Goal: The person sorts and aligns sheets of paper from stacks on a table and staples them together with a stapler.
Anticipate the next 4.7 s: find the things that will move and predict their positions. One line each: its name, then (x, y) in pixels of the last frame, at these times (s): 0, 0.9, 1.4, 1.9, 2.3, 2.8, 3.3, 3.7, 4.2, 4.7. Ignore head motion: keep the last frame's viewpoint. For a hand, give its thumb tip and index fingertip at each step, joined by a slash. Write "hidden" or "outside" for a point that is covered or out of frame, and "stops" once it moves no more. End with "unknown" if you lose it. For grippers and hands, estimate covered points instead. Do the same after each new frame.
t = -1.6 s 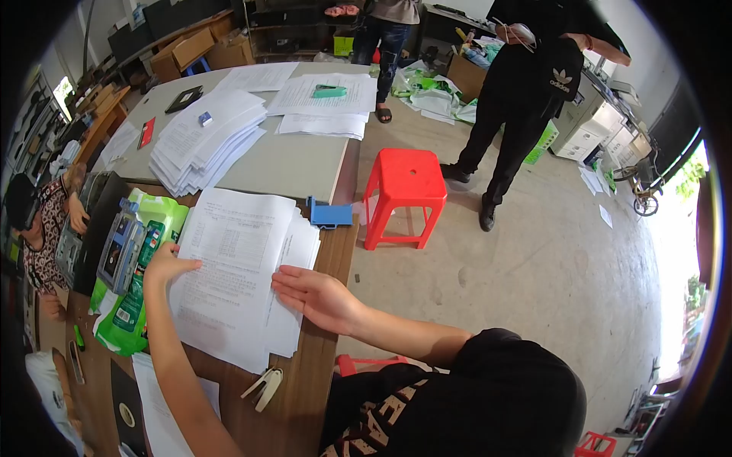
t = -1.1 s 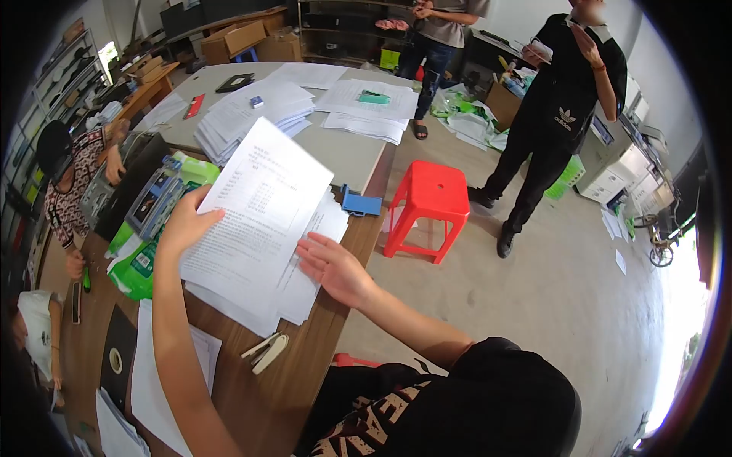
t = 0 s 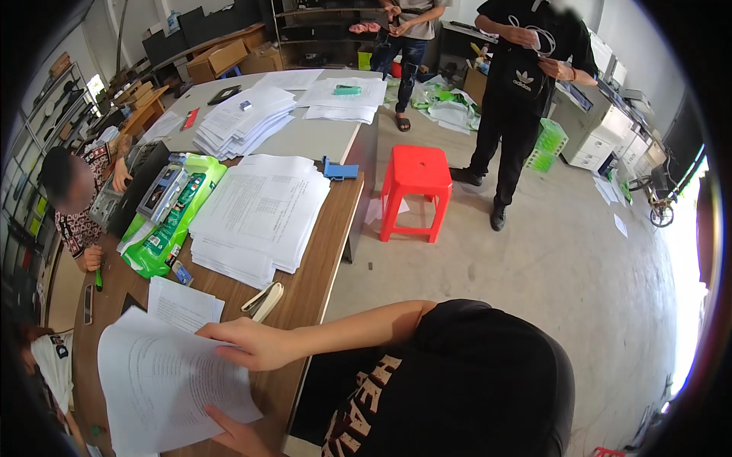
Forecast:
set of printed paper sheets: (172, 383) (173, 396) (179, 415) (166, 382) (221, 384) (235, 366) (231, 376) (238, 390) (232, 381) (228, 377)
left hand: (207, 403)/(193, 396) (219, 411)/(210, 403) (216, 415)/(209, 407) (216, 417)/(212, 410) (182, 427)/(176, 417) (188, 396)/(182, 385) (192, 335)/(190, 337) (192, 341)/(191, 339) (188, 335)/(193, 332) (186, 328)/(192, 329)
right hand: (222, 355)/(200, 342) (235, 365)/(205, 350) (245, 370)/(208, 356) (245, 373)/(218, 351) (242, 301)/(204, 299) (218, 310)/(216, 309) (209, 323)/(188, 299) (209, 332)/(179, 312) (209, 314)/(204, 313) (212, 335)/(184, 299)

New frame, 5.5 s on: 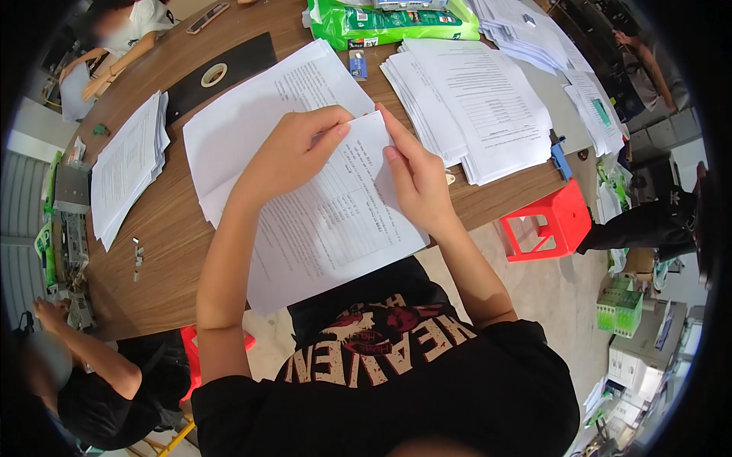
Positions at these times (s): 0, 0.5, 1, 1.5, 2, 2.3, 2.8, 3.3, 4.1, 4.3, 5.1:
set of printed paper sheets: (327, 217) (329, 224) (324, 229) (318, 234) (313, 238) (311, 236) (310, 234) (264, 237) (273, 174) (270, 175) (316, 160)
cream stapler: (450, 177) (435, 175) (420, 174) (402, 161) (391, 160) (410, 161) (414, 175) (422, 200) stops
left hand: (348, 130)/(347, 137) (355, 138)/(354, 140) (347, 144)/(352, 142) (349, 157)/(359, 149) (349, 158)/(355, 152) (348, 156)/(352, 151) (319, 139)/(326, 128) (114, 191)/(124, 168) (239, 267)/(229, 221) (257, 250)/(250, 218) (275, 255)/(269, 232)
right hand: (390, 150)/(385, 109) (389, 150)/(389, 133) (419, 182)/(421, 147) (404, 174)/(401, 142) (396, 175)/(393, 146) (410, 176)/(411, 146) (388, 215)/(394, 143) (398, 350)/(346, 193) (348, 228)/(353, 179) (337, 231)/(336, 211) (331, 238)/(327, 222)

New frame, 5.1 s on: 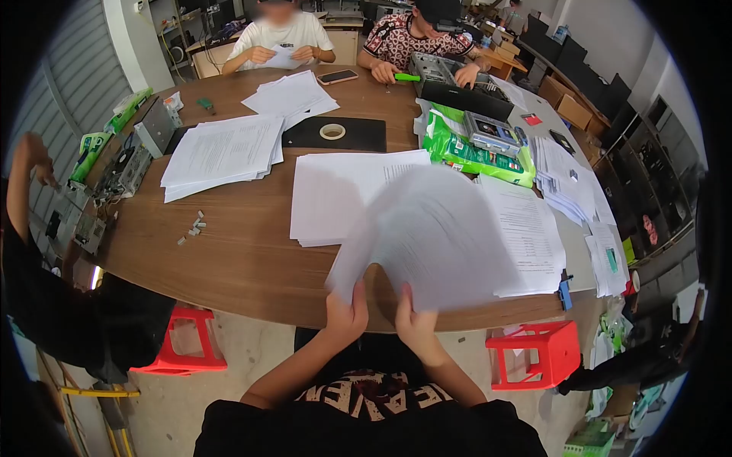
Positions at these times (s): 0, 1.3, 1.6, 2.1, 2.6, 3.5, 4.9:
set of printed paper sheets: (417, 234) (384, 210) (387, 226) (377, 279) (383, 280) (393, 280) (394, 283)
left hand: (359, 284)/(361, 267) (350, 281)/(351, 275) (304, 272)/(308, 248) (305, 260)/(323, 249) (334, 245)/(344, 238) (428, 227)/(426, 228) (400, 249)/(404, 233)
right hand: (402, 290)/(403, 278) (405, 291)/(403, 283) (404, 330)/(393, 297) (450, 241)/(448, 218) (447, 232)/(446, 226) (439, 250)/(454, 221) (455, 241)/(461, 226)

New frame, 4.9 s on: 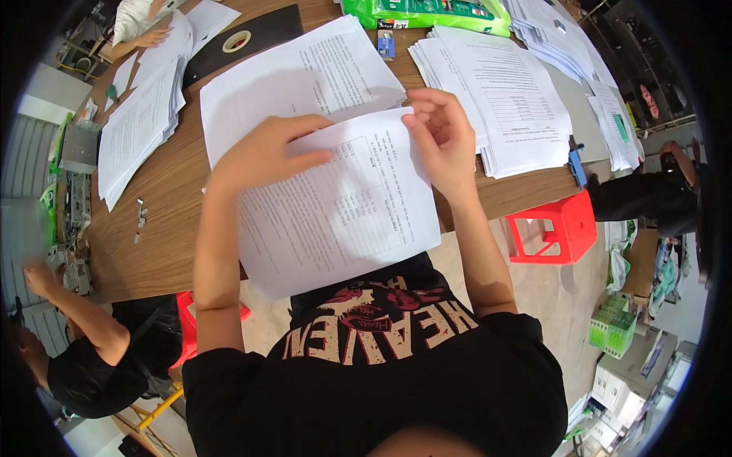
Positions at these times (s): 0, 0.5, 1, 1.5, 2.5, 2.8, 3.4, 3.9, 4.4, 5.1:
set of printed paper sheets: (334, 203) (308, 180) (279, 183) (302, 145) (305, 185) (314, 187) (289, 189) (293, 195) (306, 190) (306, 191)
left hand: (326, 155)/(330, 129) (194, 203)/(215, 171) (195, 225)/(193, 205) (249, 238)/(248, 222) (197, 169)/(195, 150) (358, 99)/(364, 85) (352, 100)/(344, 100) (350, 107)/(340, 112) (341, 91)/(319, 107) (343, 101)/(333, 109)
right hand: (408, 120)/(411, 97) (449, 91)/(474, 75) (402, 181)/(405, 130) (378, 190)/(377, 177) (382, 210)/(375, 182) (386, 211)/(380, 180) (374, 125)/(364, 78) (387, 111)/(384, 103) (376, 93)/(373, 89) (376, 104)/(378, 81)

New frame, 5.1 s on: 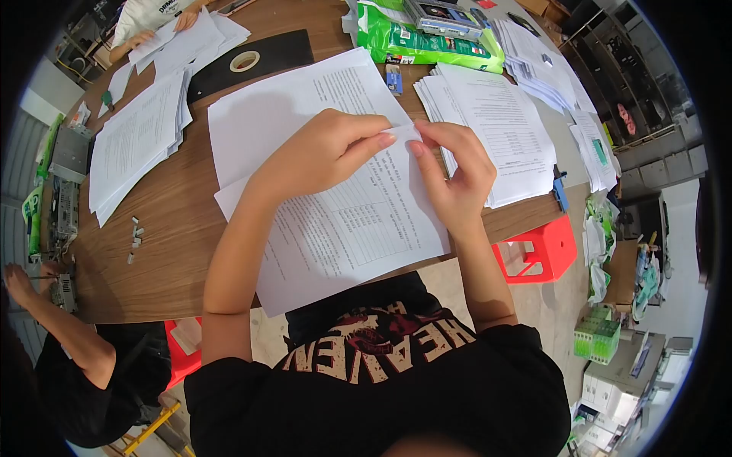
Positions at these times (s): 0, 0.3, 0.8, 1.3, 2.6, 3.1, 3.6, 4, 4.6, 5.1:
set of printed paper sheets: (345, 223) (346, 224) (347, 223) (351, 229) (348, 239) (347, 242) (332, 248) (332, 246) (314, 244) (311, 246)
left hand: (385, 140)/(371, 147) (385, 142)/(373, 146) (387, 150)/(375, 149) (380, 140)/(370, 155) (387, 151)/(370, 166) (388, 151)/(372, 169) (385, 150)/(367, 172) (383, 146)/(364, 168) (378, 140)/(373, 161) (377, 136)/(383, 154)
right hand: (414, 146)/(421, 127) (413, 149)/(420, 129) (415, 150)/(421, 127) (418, 148)/(423, 133) (412, 161)/(412, 140) (419, 165)/(425, 156) (414, 163)/(421, 156) (412, 158)/(417, 154) (402, 152)/(402, 148) (407, 144)/(404, 141)

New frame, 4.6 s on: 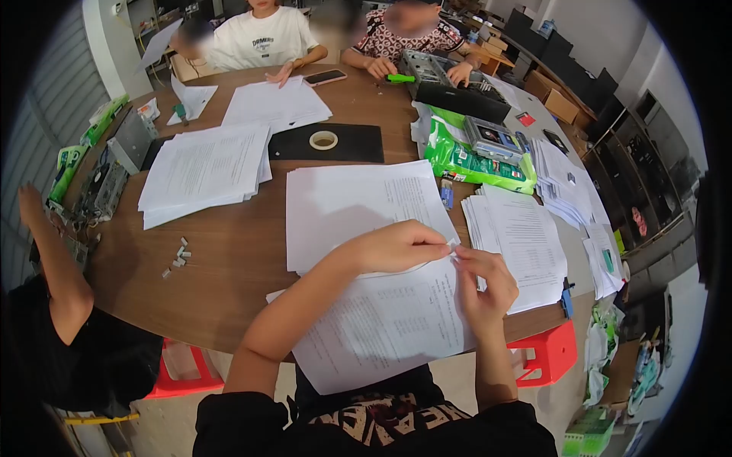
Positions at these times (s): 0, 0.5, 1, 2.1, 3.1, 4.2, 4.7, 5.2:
set of printed paper sheets: (380, 320) (373, 321) (378, 313) (406, 308) (412, 308) (408, 313) (406, 316) (410, 319)
left hand: (447, 252)/(436, 266) (445, 248)/(442, 261) (436, 241)/(422, 247) (441, 251)/(442, 244) (443, 253)/(441, 257) (437, 255)/(435, 259) (443, 264)/(444, 265) (443, 268)/(442, 274)

